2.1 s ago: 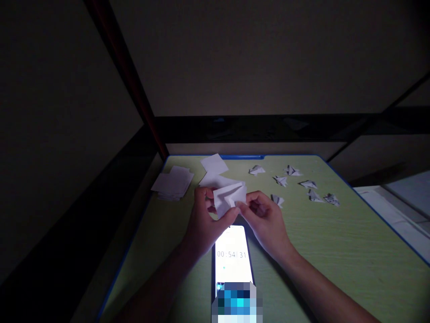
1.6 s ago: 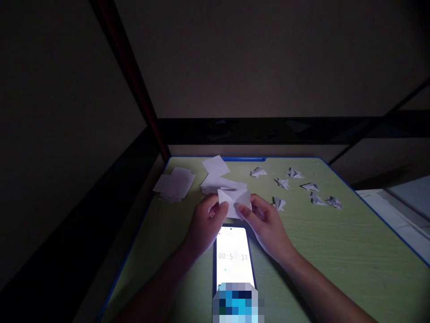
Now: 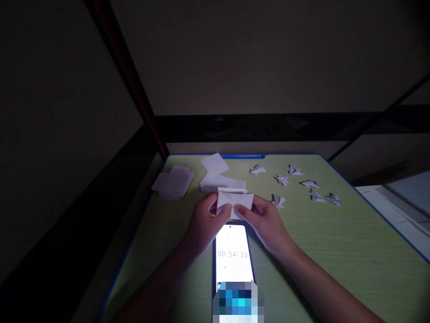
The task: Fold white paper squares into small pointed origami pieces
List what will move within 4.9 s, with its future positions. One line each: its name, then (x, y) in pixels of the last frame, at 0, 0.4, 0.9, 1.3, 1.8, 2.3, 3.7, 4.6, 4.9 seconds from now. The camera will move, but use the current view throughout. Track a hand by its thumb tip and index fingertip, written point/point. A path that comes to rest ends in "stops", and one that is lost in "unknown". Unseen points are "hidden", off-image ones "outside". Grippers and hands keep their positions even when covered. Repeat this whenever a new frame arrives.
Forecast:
partly folded white paper square: (234, 203) (234, 202) (234, 203) (234, 204) (232, 204) (232, 202) (232, 201) (230, 196) (231, 194)
left hand: (231, 207)/(231, 204) (230, 207)/(231, 203) (228, 207)/(230, 208) (225, 208)/(225, 215) (225, 209)/(226, 215) (225, 207)/(225, 212) (224, 206)/(222, 212) (227, 202)/(229, 205) (223, 197)/(230, 204)
right hand: (233, 209)/(233, 204) (234, 207)/(239, 208) (236, 206)/(239, 210) (237, 207)/(236, 208) (237, 209)/(234, 207) (238, 209)/(236, 205) (238, 207)/(232, 197) (236, 207)/(234, 203) (238, 207)/(233, 201)

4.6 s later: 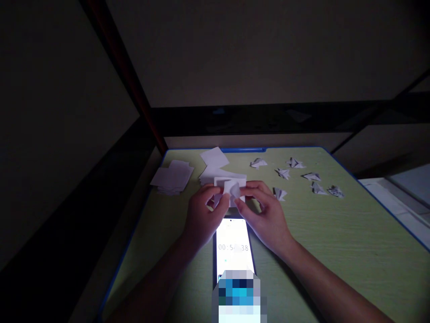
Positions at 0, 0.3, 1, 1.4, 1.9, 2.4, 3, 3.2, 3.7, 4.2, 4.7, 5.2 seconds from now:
partly folded white paper square: (230, 190) (231, 188) (231, 189) (232, 192) (233, 198) (233, 200) (233, 199) (234, 200) (236, 198) (236, 198) stops
left hand: (227, 196)/(229, 198) (223, 191)/(230, 198) (232, 197)/(229, 194) (231, 196)/(216, 178) (235, 200)/(233, 194) (236, 202)/(233, 199) (234, 199)/(232, 198) (234, 200)/(232, 198) (234, 203)/(235, 203) (236, 204)/(236, 204) (233, 204)/(232, 200) (232, 205)/(230, 205)
right hand: (236, 201)/(234, 197) (238, 201)/(233, 194) (236, 199)/(232, 197) (235, 200)/(249, 185) (237, 201)/(233, 200) (236, 202)/(232, 201) (235, 202)/(232, 203) (235, 201)/(230, 202) (235, 203)/(234, 204) (235, 201)/(236, 204) (238, 202)/(231, 201) (237, 204)/(236, 202)

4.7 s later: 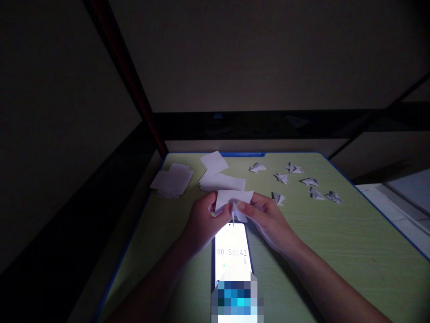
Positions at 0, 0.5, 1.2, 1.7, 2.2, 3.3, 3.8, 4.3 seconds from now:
left hand: (232, 208)/(231, 204) (231, 209)/(230, 209) (235, 207)/(236, 204) (231, 201)/(230, 209) (234, 204)/(233, 208) (236, 208)/(232, 214) (233, 204)/(230, 211) unknown
right hand: (236, 206)/(230, 205) (236, 209)/(235, 206) (235, 206)/(233, 196) (237, 203)/(234, 206) (238, 202)/(235, 205) (235, 205)/(230, 206) (238, 201)/(232, 204) (233, 209)/(229, 207)

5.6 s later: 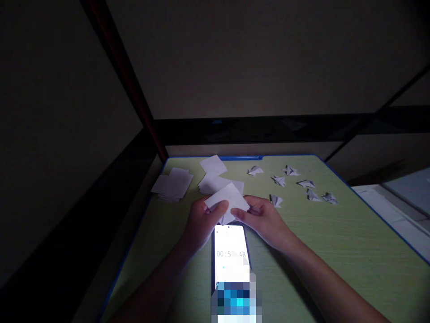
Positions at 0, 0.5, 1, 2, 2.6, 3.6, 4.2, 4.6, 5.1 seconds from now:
partly folded white paper square: (228, 203) (228, 204) (228, 204) (231, 214) (235, 217) (232, 210) (235, 210) (235, 211) (234, 214)
right hand: (231, 214)/(232, 214) (229, 215)/(228, 214) (230, 213)/(228, 213) (231, 209)/(233, 212) (235, 204)/(233, 210) (234, 204)/(233, 211) (237, 202)/(234, 205) (238, 200)/(237, 205) (232, 205)/(234, 212)

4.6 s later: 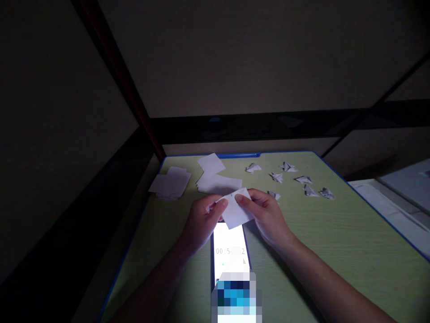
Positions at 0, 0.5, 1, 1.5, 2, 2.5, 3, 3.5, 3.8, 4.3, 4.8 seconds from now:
partly folded white paper square: (234, 208) (232, 211) (230, 210) (232, 215) (232, 208) (233, 209) (233, 210) (230, 209) (229, 212) (230, 217) (231, 217)
left hand: (230, 202)/(229, 210) (230, 203)/(229, 212) (226, 202)/(226, 209) (227, 201)/(224, 211) (228, 203)/(225, 210) (224, 197)/(220, 209) (221, 198)/(219, 213) (218, 200)/(219, 208) (220, 200)/(217, 212) (220, 202)/(219, 212) (222, 202)/(216, 216)
right hand: (236, 197)/(235, 202) (230, 202)/(232, 209) (226, 213)/(228, 218) (228, 214)/(230, 221) (233, 201)/(232, 207) (236, 201)/(229, 203) (236, 200)/(234, 211) (237, 195)/(237, 212) (230, 205)/(232, 211) (227, 210)/(233, 213) (229, 209)/(238, 216)

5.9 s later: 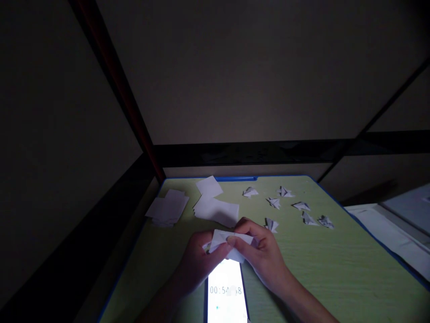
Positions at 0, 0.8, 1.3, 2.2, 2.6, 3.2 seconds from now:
partly folded white paper square: (230, 245) (229, 246) (226, 241) (228, 252) (228, 257) (225, 260)
left hand: (230, 243)/(229, 250) (231, 246)/(230, 251) (228, 237)/(226, 245) (225, 236)/(215, 245) (226, 238)/(214, 247) (221, 234)/(212, 246)
right hand: (228, 237)/(233, 243) (231, 235)/(237, 241) (232, 229)/(238, 238) (229, 233)/(237, 243) (229, 235)/(238, 246) (226, 241)/(232, 251)

